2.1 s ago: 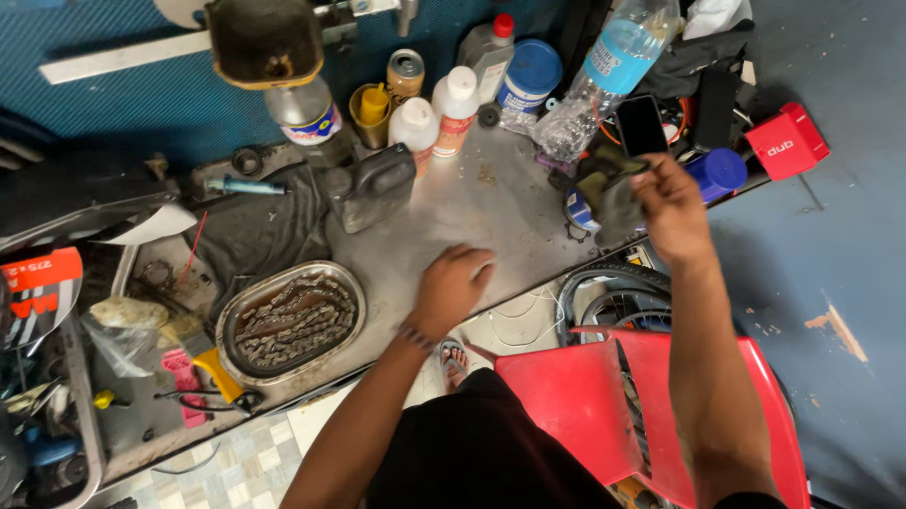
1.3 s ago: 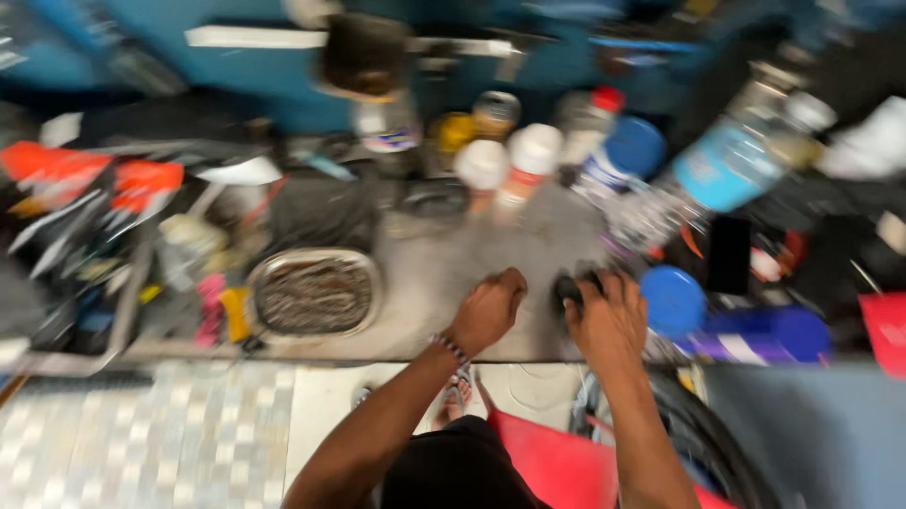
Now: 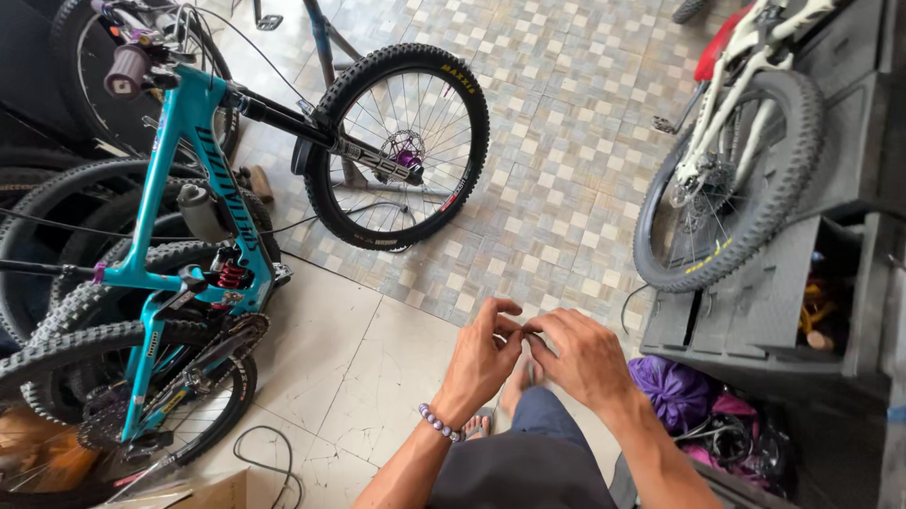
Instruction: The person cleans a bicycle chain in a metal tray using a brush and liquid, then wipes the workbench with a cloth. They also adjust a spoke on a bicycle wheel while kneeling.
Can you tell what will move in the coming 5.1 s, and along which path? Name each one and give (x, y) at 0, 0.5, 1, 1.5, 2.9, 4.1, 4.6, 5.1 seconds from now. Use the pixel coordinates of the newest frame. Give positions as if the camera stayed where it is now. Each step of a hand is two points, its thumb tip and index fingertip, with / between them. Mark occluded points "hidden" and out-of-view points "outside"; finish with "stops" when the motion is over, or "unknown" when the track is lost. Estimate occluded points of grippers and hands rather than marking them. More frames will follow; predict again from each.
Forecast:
bicycle front wheel with purple hub: (398, 148) (398, 148) (398, 148) (398, 148) outside outside outside outside
small metal pin: (522, 331) (461, 311) (321, 282) (270, 211) hidden hidden hidden hidden
left hand: (518, 333)/(514, 309) (457, 311)/(456, 281) (315, 280)/(318, 258) (266, 208)/(278, 191) (262, 5)/(250, 1) (265, 8)/(252, 2) outside/(236, 3) (317, 101)/(317, 100)
right hand: (530, 341)/(531, 327) (468, 318)/(467, 306) (328, 286)/(328, 276) (272, 213)/(276, 206) (329, 30)/(337, 34) (358, 30)/(359, 36) (385, 122)/(403, 117) (374, 154)/(394, 132)

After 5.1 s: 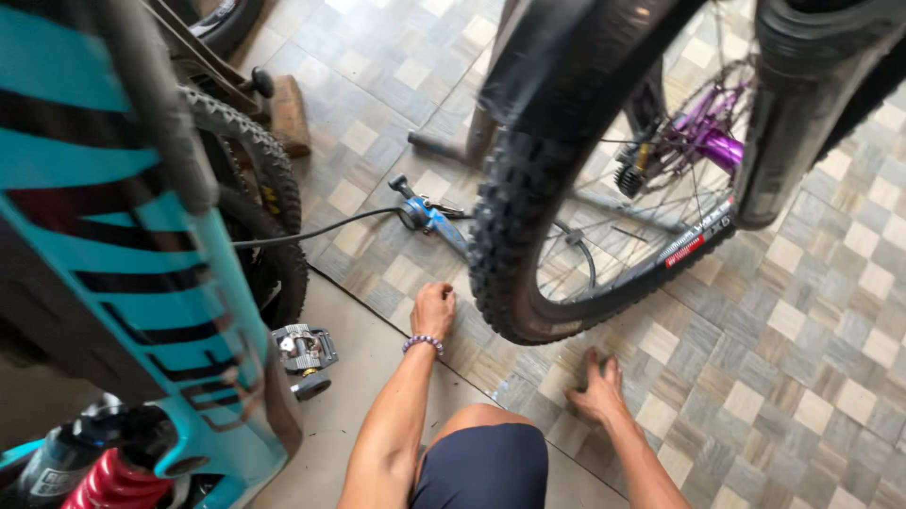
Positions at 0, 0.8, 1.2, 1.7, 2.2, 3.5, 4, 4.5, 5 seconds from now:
small metal pin: hidden hidden hidden (567, 324) (569, 318) hidden hidden hidden (593, 316)
left hand: (452, 292)/(449, 287) (462, 286)/(462, 283) (405, 360)/(402, 353) (550, 318)/(557, 280) (557, 317)/(555, 283) (538, 278)/(543, 273) (573, 311)/(574, 306) (581, 309)/(581, 304) (591, 323)/(593, 312)
right hand: (562, 389)/(593, 343) (472, 376)/(476, 348) (517, 384)/(511, 363) (579, 340)/(581, 316) (575, 328)/(580, 315) (604, 290)/(604, 286) (483, 474)/(480, 456) (483, 468)/(483, 468) (587, 327)/(591, 322)

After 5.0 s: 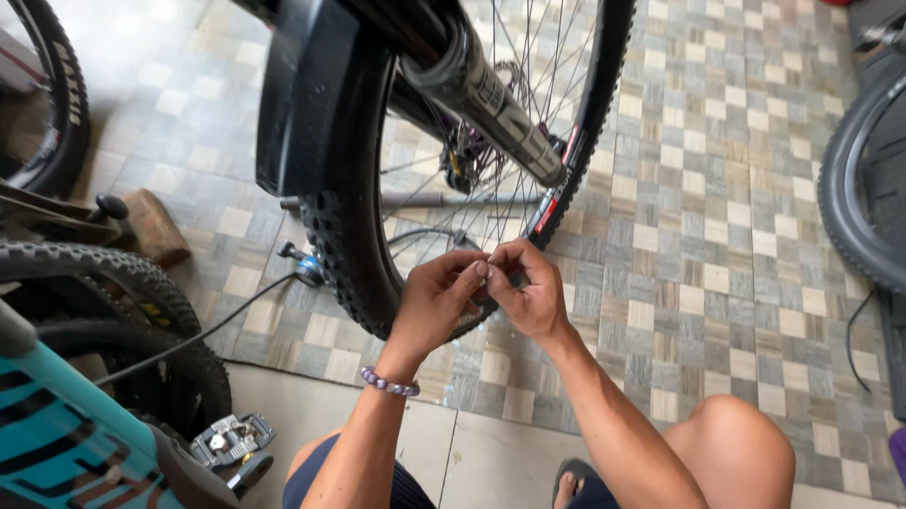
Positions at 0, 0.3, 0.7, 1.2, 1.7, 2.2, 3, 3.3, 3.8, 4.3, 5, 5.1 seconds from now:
bicycle front wheel with purple hub: (478, 134) (478, 134) (478, 134) (478, 134) (478, 134) (478, 134) (497, 119) (491, 118) (503, 120) (493, 133) (481, 136) (477, 137)
small metal pin: (488, 264) (480, 270) (477, 267) (482, 278) (485, 281) (482, 288) hidden hidden hidden hidden (499, 181) (500, 181)
left hand: (482, 268)/(487, 261) (470, 269)/(481, 271) (474, 269)/(477, 272) (476, 277)/(475, 281) (478, 275)/(479, 282) (460, 273)/(451, 271) (414, 266)/(366, 254) (405, 241)/(351, 224) (436, 297)/(390, 276) (427, 278)/(373, 252) (452, 282)/(395, 255) (453, 282)/(397, 256)
right hand: (487, 275)/(491, 271) (484, 274)/(490, 266) (484, 278)/(485, 265) (488, 287)/(487, 275) (488, 288)/(490, 280) (488, 291)/(491, 287) (546, 93)/(542, 97) (551, 91)/(550, 93) (554, 92)/(553, 96) (569, 104)/(565, 106) (499, 187)/(508, 185) (502, 187)/(509, 186)

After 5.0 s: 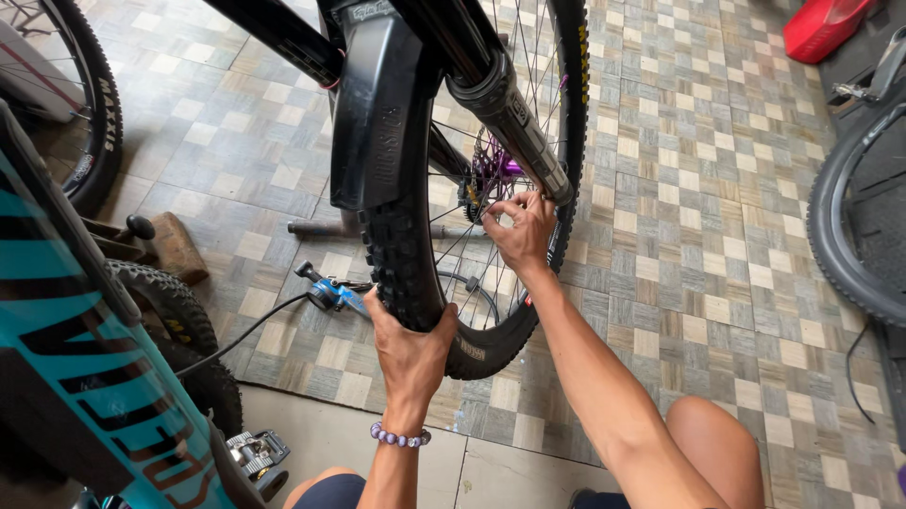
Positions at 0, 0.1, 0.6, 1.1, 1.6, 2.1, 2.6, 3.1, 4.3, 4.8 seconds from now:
bicycle front wheel with purple hub: (484, 167) (481, 168) (470, 170) (468, 172) (473, 173) (476, 171) (475, 168) (468, 170) (451, 171) (443, 171)

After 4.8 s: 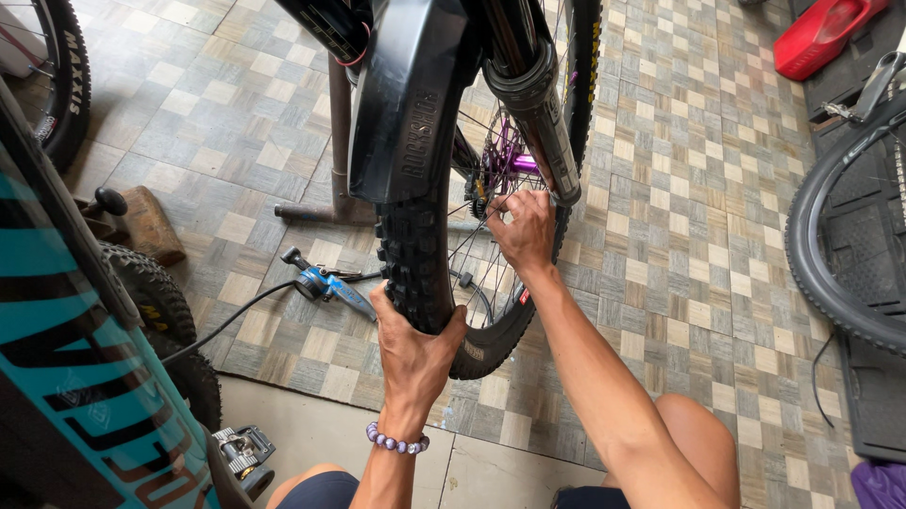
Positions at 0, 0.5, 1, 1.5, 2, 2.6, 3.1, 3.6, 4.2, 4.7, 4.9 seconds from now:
bicycle front wheel with purple hub: (495, 163) (494, 161) (494, 161) (535, 170) (751, 284) outside outside outside outside hidden hidden
left hand: (464, 309)/(406, 280) (463, 311)/(405, 281) (462, 310)/(403, 282) (455, 314)/(395, 286) (514, 374)/(409, 325) outside/(606, 457) outside outside unknown
right hand: (491, 211)/(496, 211) (486, 208)/(494, 208) (484, 205)/(493, 207) (562, 203)/(572, 193) (621, 231)/(650, 182) unknown

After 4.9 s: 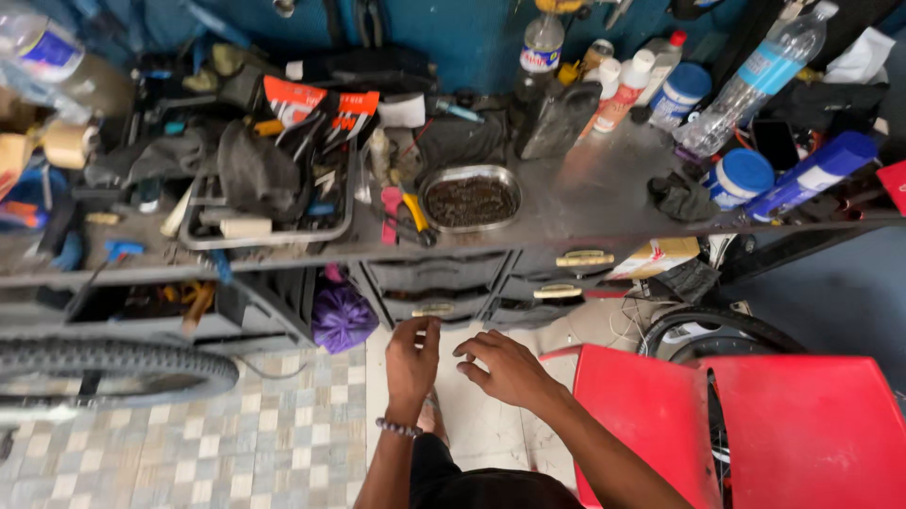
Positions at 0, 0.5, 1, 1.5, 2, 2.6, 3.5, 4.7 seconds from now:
oval metal tray: (470, 198) (470, 198) (475, 201) (491, 193) stops
bicycle chain: (470, 202) (470, 202) (480, 198) (496, 195) (499, 197) (502, 200) (507, 206) (491, 196)
left hand: (433, 325)/(432, 321) (425, 220)/(409, 229) (476, 217)/(473, 212) (500, 216)/(511, 208) (489, 217)/(493, 198) (494, 206)/(490, 205) (496, 202)/(508, 198) (473, 226)/(478, 218)
right hand: (462, 371)/(461, 358) (530, 232)/(531, 221) (516, 208)/(516, 192) (529, 188)/(529, 176) (534, 202)/(517, 189) (531, 210)/(513, 193) (530, 210)/(518, 203) (526, 211)/(510, 204)

